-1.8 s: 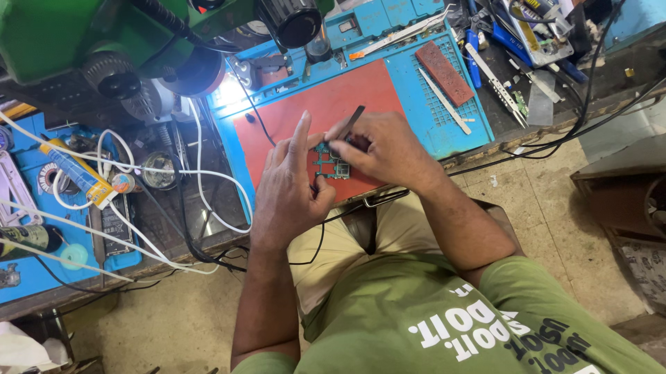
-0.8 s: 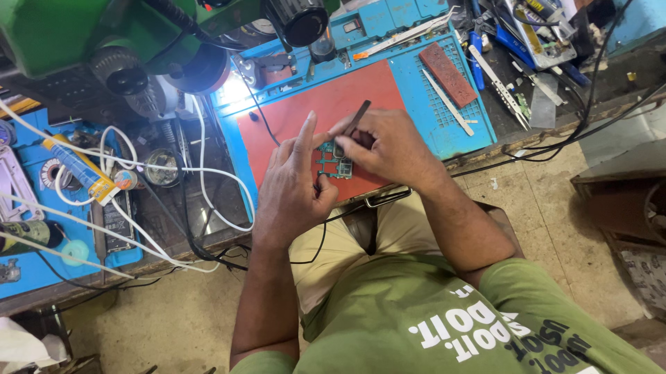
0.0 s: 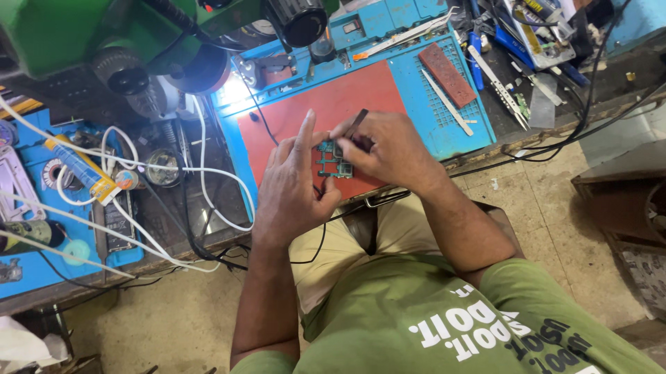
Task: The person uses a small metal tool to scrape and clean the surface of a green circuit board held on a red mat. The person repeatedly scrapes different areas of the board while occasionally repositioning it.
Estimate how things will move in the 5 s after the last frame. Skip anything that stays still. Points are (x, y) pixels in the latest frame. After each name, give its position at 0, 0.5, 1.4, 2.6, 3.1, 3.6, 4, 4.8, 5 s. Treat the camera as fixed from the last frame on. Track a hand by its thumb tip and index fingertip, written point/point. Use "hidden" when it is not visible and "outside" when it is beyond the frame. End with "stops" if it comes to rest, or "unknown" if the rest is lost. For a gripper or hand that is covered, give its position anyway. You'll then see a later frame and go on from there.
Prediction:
green circuit board: (334, 161) (338, 155) (341, 160) (341, 155) (343, 156) (341, 157) (341, 157) (350, 150) (349, 146)
small flat metal scraping tool: (353, 127) (353, 129) (358, 135) (360, 138) (358, 138) (354, 133) (356, 135) (398, 107) (407, 106)
left hand: (326, 184)/(305, 111) (347, 176)/(300, 108) (359, 185)/(304, 110) (357, 184)/(318, 116) (356, 183)/(317, 118) (352, 181)/(320, 172) (353, 178)/(321, 173) (353, 173)/(324, 106) (353, 165)/(322, 93)
right hand: (339, 146)/(334, 135) (339, 146)/(337, 135) (347, 148)/(344, 138) (349, 154)/(345, 141) (343, 153)/(340, 141) (340, 147)/(338, 136) (339, 146)/(337, 134) (362, 114)/(364, 107) (373, 107)/(369, 102)

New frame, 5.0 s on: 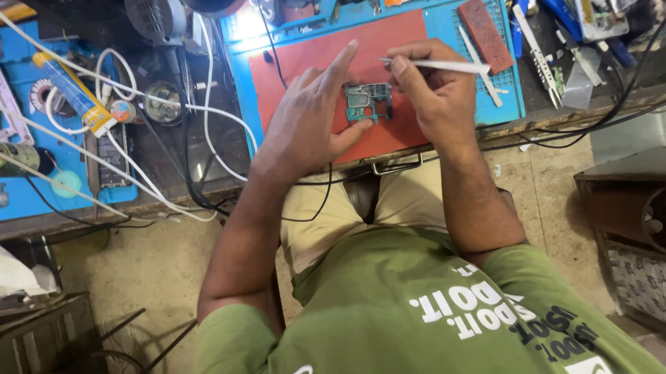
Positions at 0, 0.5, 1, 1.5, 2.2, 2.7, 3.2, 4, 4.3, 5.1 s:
green circuit board: (367, 103) (361, 99) (363, 98) (362, 99) (361, 99) (361, 99) (361, 99) (362, 101) (352, 96) (354, 100)
small flat metal scraping tool: (436, 65) (407, 89) (400, 93) (400, 87) (390, 97) (386, 107) (392, 114) (402, 103) (404, 101) (402, 117)
left hand: (368, 125)/(346, 37) (360, 131)/(332, 61) (349, 125)/(334, 67) (348, 125)/(337, 70) (345, 125)/(338, 75) (345, 124)/(336, 74) (345, 125)/(336, 75) (344, 126)/(337, 75) (350, 128)/(337, 78) (367, 130)/(334, 74)
right hand: (399, 62)/(395, 57) (378, 96)/(375, 86) (373, 106)/(375, 98) (371, 102)/(374, 94) (368, 111)/(366, 105) (365, 118)/(363, 109) (368, 124)/(367, 113) (375, 113)/(375, 105) (374, 109)/(373, 99) (377, 116)/(374, 102)

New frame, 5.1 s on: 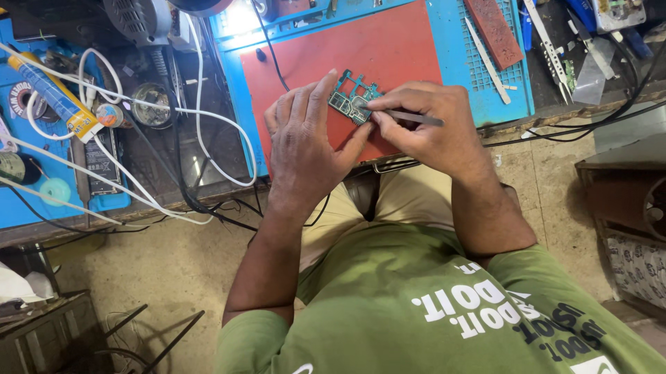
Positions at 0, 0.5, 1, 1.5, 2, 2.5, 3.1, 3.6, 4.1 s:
small flat metal scraping tool: (405, 116) (410, 119) (408, 120) (395, 116) (402, 115) (405, 110) (402, 111) (399, 108) (389, 88)
left hand: (368, 130)/(333, 72) (370, 129)/(341, 80) (366, 129)/(340, 82) (364, 131)/(341, 83) (363, 132)/(340, 84) (363, 128)/(346, 90) stops
right hand: (379, 115)/(375, 101) (381, 119)/(377, 106) (379, 118)/(377, 106) (373, 118)/(366, 104) (373, 114)/(373, 103) (377, 109)/(376, 98) (375, 113)/(372, 101) (372, 110)/(369, 97) (365, 99)/(366, 88)

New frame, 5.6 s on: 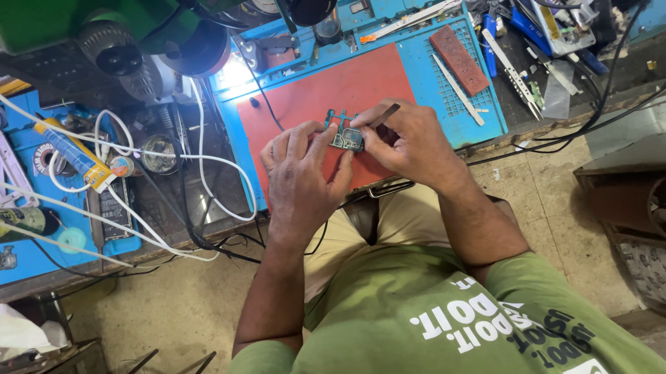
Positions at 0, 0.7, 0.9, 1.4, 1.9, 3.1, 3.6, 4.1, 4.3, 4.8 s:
green circuit board: (346, 132) (345, 132) (345, 133) (344, 132) (345, 132) (342, 149) stops
small flat metal scraping tool: (381, 118) (378, 124) (382, 121) (363, 126) (379, 121) (346, 131) (349, 133) (354, 129) (364, 117) (362, 119)
left hand: (350, 157)/(335, 128) (350, 158)/(335, 129) (350, 157)/(335, 129) (351, 158)/(335, 127) (351, 158)/(335, 129) (360, 168)/(329, 130) (357, 167)/(307, 110) stops
right hand: (364, 131)/(359, 122) (360, 138)/(353, 128) (364, 133)/(357, 124) (349, 136)/(344, 126) (363, 132)/(353, 121) (347, 137)/(347, 124) (345, 138)/(355, 130) (349, 140)/(348, 128) (354, 132)/(352, 118) (356, 133)/(351, 121)

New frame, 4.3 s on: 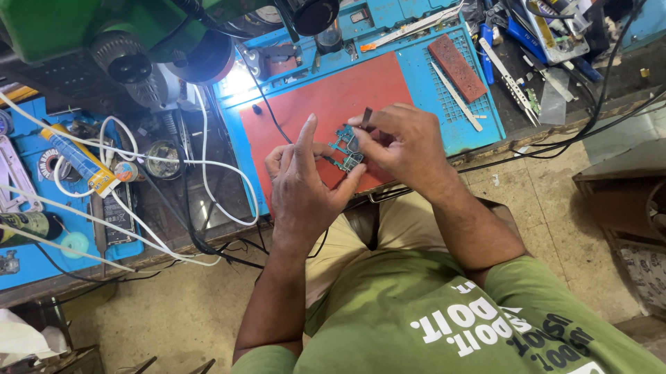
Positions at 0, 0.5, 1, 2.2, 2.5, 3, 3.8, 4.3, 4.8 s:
small flat metal scraping tool: (364, 124) (362, 125) (358, 137) (364, 122) (369, 117) (359, 133) (360, 133) (371, 118) (372, 122)

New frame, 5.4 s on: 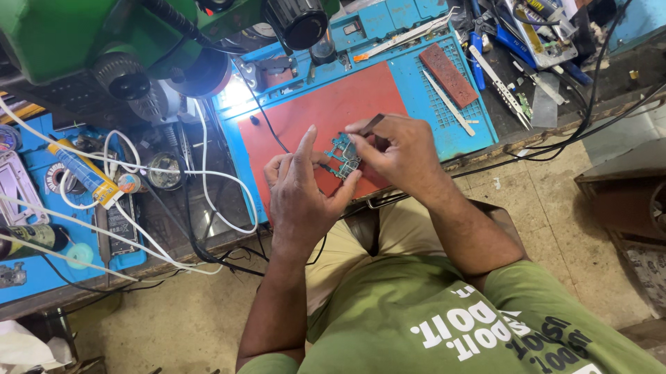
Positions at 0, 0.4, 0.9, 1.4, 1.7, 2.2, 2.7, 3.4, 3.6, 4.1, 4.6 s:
small flat metal scraping tool: (367, 128) (358, 143) (360, 140) (358, 128) (352, 135) (360, 129) (351, 142) (348, 144) (353, 138) (350, 136) (356, 131)
right hand: (350, 142)/(348, 130) (348, 151)/(346, 138) (349, 150)/(345, 139) (351, 148)/(342, 131) (347, 149)/(340, 134) (351, 151)/(343, 134) (341, 156)/(339, 144) (343, 156)/(338, 143) (347, 155)/(341, 142) (345, 146)/(344, 135) (348, 145)/(346, 132)

